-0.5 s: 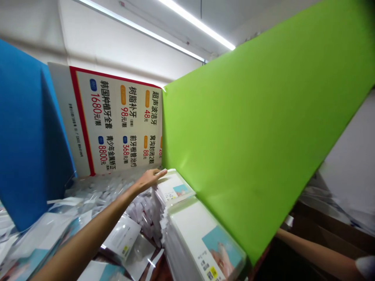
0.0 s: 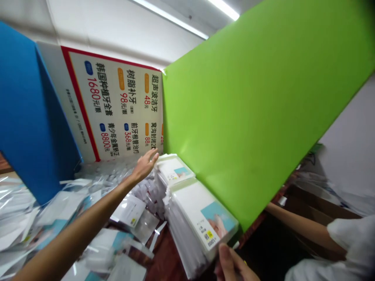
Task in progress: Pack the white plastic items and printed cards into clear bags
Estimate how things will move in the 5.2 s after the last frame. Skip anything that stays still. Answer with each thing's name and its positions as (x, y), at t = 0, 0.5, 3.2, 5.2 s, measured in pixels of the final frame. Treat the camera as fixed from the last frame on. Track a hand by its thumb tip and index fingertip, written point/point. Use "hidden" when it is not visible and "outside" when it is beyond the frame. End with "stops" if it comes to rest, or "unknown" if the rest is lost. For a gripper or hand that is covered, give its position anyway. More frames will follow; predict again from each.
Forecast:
clear bag with printed card: hidden outside (103, 247) hidden
left hand: (159, 153)/(158, 150) outside/(107, 269) outside/(76, 266) unknown

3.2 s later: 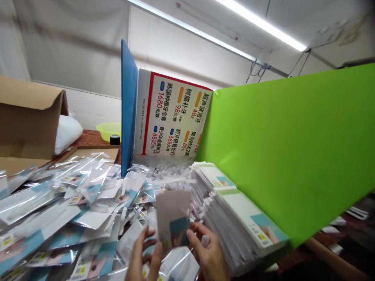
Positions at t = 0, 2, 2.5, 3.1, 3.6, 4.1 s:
clear bag with printed card: (179, 265) (179, 265) (179, 265) (177, 280) outside outside

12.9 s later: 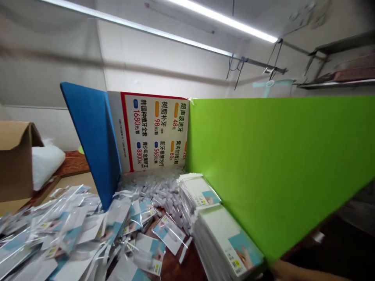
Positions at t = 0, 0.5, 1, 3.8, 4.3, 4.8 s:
clear bag with printed card: hidden hidden hidden (173, 250) (177, 255) outside
right hand: outside/(252, 280) outside outside outside outside unknown

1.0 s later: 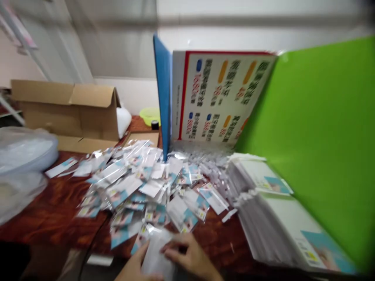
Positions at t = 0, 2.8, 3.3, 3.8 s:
clear bag with printed card: hidden (224, 206) (222, 211) (229, 235)
left hand: (166, 279)/(161, 243) (202, 247)/(200, 244) (226, 246)/(230, 227) (228, 274)/(232, 260)
right hand: (166, 254)/(164, 251) outside (252, 268)/(248, 257) unknown

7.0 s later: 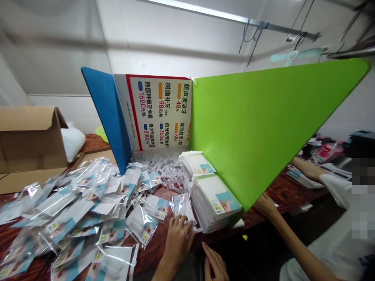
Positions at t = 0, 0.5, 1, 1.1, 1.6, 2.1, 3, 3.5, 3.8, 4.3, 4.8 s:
clear bag with printed card: (183, 208) (180, 201) (180, 201) (180, 201) (180, 201) (180, 201) (180, 201) (180, 201) (180, 201) (180, 201) hidden
clear bag with printed card: (113, 264) (113, 264) (113, 264) (109, 261) (108, 265) (124, 262) (143, 261) (150, 259) (157, 264) (172, 216) (177, 202)
left hand: (191, 229)/(194, 221) (177, 224)/(185, 210) (132, 241)/(135, 228) (112, 257)/(115, 239) outside/(103, 260) outside/(121, 260) (125, 279)/(137, 263) (127, 278)/(139, 264) outside/(149, 280) (136, 267)/(137, 250) (147, 251)/(145, 227)

